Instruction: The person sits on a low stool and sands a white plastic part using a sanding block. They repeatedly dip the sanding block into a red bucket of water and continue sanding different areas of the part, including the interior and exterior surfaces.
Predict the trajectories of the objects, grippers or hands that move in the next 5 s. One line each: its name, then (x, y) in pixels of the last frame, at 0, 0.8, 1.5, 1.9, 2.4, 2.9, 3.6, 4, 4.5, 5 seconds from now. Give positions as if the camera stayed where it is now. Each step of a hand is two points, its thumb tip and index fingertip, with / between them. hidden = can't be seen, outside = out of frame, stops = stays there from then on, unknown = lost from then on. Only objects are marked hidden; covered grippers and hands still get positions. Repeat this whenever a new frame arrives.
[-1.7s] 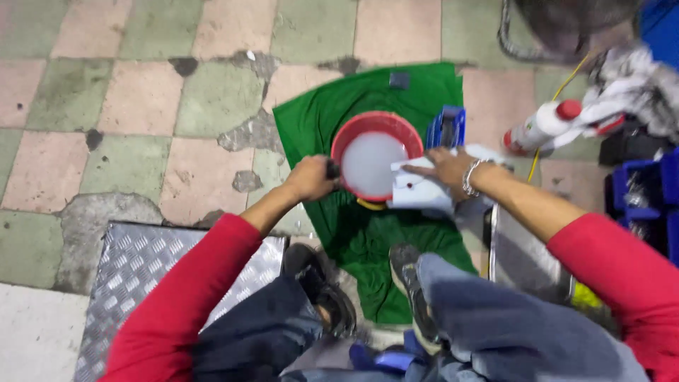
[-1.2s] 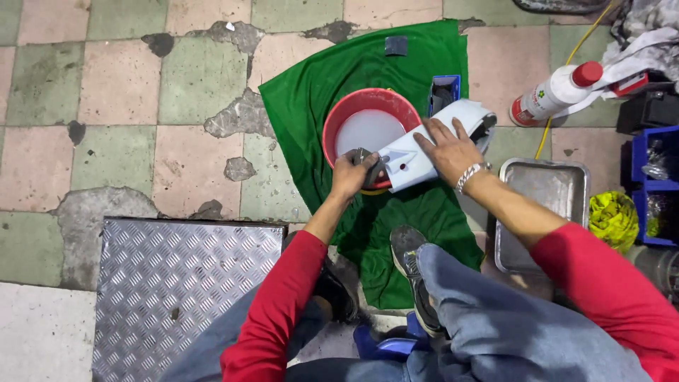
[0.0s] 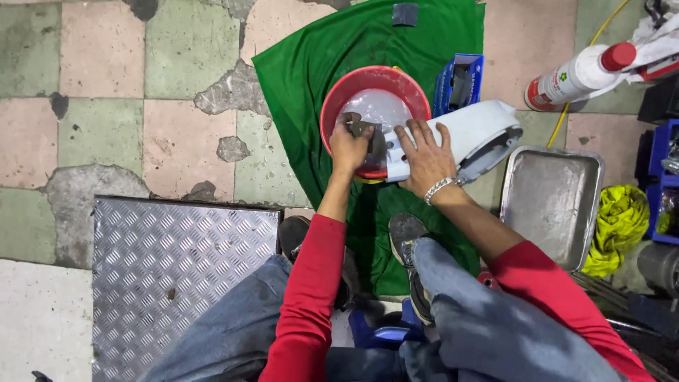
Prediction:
white plastic part: (454, 141) (446, 158) stops
dark sanding block: (364, 133) (361, 146) (368, 156) (359, 157) (372, 158) (365, 160) (369, 167) (372, 164) (376, 168) (373, 162)
left hand: (368, 129)/(358, 119) (369, 148)/(360, 135) (379, 160)/(365, 138) (369, 161)/(355, 143) (391, 167)/(370, 153) (377, 167)/(362, 153) (377, 170)/(375, 159) (383, 167)/(377, 153) (387, 173)/(380, 155) (384, 167)/(378, 147)
right hand: (406, 180)/(399, 126) (390, 183)/(398, 131) (398, 177)/(398, 132) (392, 179)/(397, 131) (397, 171)/(395, 132) (396, 181)/(397, 133) (399, 179)/(395, 134) (399, 174)/(396, 133) (391, 173)/(396, 133) (396, 169)/(396, 133)

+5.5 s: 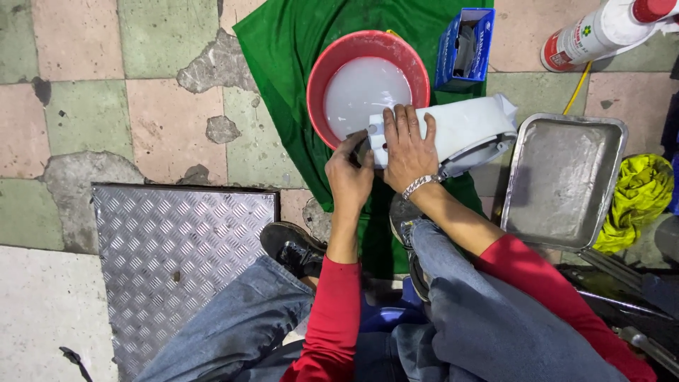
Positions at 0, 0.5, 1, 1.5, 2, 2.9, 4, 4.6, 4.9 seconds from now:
dark sanding block: (361, 151) (357, 152) (357, 146) (361, 151) (360, 150) (361, 147) (355, 145) (354, 136) (354, 138)
left hand: (371, 154)/(366, 133) (370, 145)/(369, 138) (367, 141)/(367, 132) (370, 145)/(370, 136) (370, 144)/(371, 134) (369, 141)/(370, 130) (367, 146)/(359, 135) (367, 136)/(358, 124) (366, 137)/(360, 126)

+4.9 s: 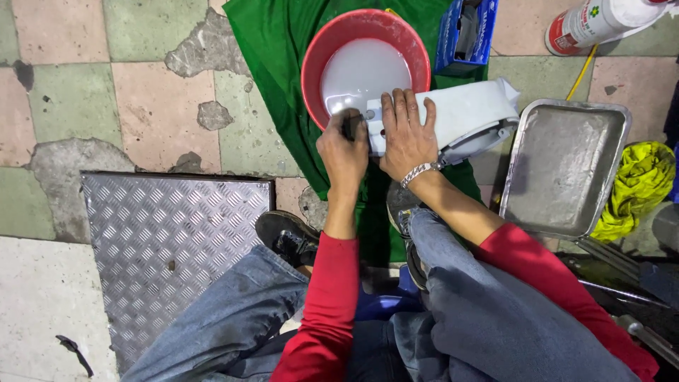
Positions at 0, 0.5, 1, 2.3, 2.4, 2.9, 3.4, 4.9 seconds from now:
dark sanding block: (351, 125) (354, 133) (349, 123) (352, 130) (353, 130) (352, 131) (356, 143) (353, 134)
left hand: (363, 124)/(357, 113) (366, 130)/(358, 121) (364, 122)/(357, 112) (363, 132)/(357, 121) (364, 131)/(358, 120) (363, 126)/(362, 116) (366, 138)/(363, 130) (364, 129)/(358, 121)

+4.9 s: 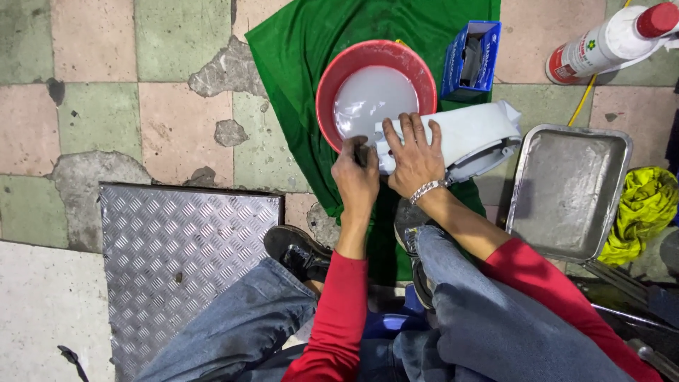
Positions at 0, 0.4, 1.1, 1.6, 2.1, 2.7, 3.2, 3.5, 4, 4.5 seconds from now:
dark sanding block: (362, 153) (360, 147) (361, 154) (360, 150) (359, 143) (356, 139) (353, 136) (357, 141) stops
left hand: (372, 149)/(367, 141) (371, 144)/(365, 135) (374, 151)/(368, 144) (371, 147)/(365, 139) (367, 140)/(365, 132) (356, 112)/(359, 112) (355, 126)/(352, 119) (373, 153)/(362, 125) (374, 153)/(369, 144) (374, 157)/(372, 142)
right hand: (407, 163)/(386, 120) (406, 164)/(387, 121) (406, 164)/(386, 121) (406, 165)/(387, 123) (398, 163)/(386, 122) (388, 169)/(382, 123) stops

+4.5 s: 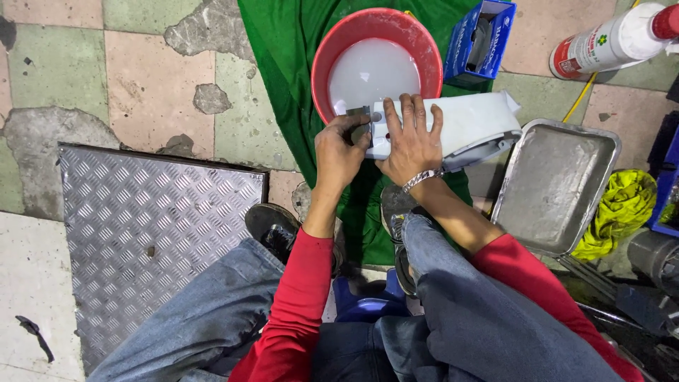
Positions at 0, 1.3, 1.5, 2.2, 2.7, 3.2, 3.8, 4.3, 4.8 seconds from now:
right hand: (385, 152)/(387, 99) (391, 137)/(388, 99) (385, 141)/(389, 100) (392, 140)/(390, 97) stops

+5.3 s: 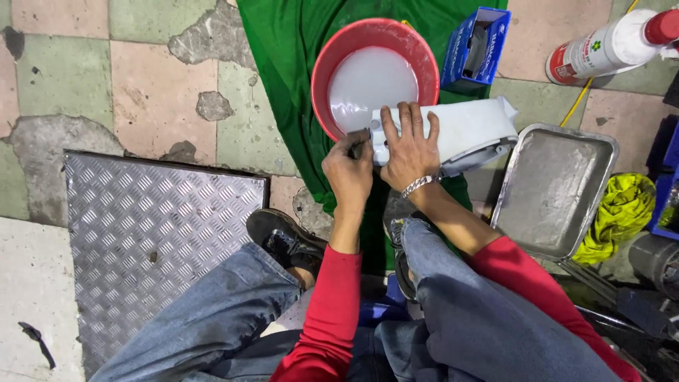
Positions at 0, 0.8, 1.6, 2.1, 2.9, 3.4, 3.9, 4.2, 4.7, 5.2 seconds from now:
dark sanding block: (359, 141) (356, 132) (353, 128) (351, 126) (358, 127) (358, 131) (354, 121) (353, 130) (357, 127) (358, 127)
left hand: (368, 143)/(368, 136) (367, 136)/(368, 130) (355, 96)/(356, 96) (364, 136)/(357, 114) (368, 138)/(359, 115) (370, 142)/(361, 120) (367, 131)/(360, 110) (364, 143)/(356, 122) (369, 137)/(361, 115) (370, 137)/(361, 116)
right hand: (398, 152)/(385, 108) (398, 152)/(384, 109) (383, 155)/(384, 109) (385, 155)/(384, 107) (394, 149)/(385, 107) (396, 149)/(384, 106) (390, 153)/(383, 107) (387, 154)/(384, 106) (394, 148)/(384, 105) (395, 147)/(384, 104)

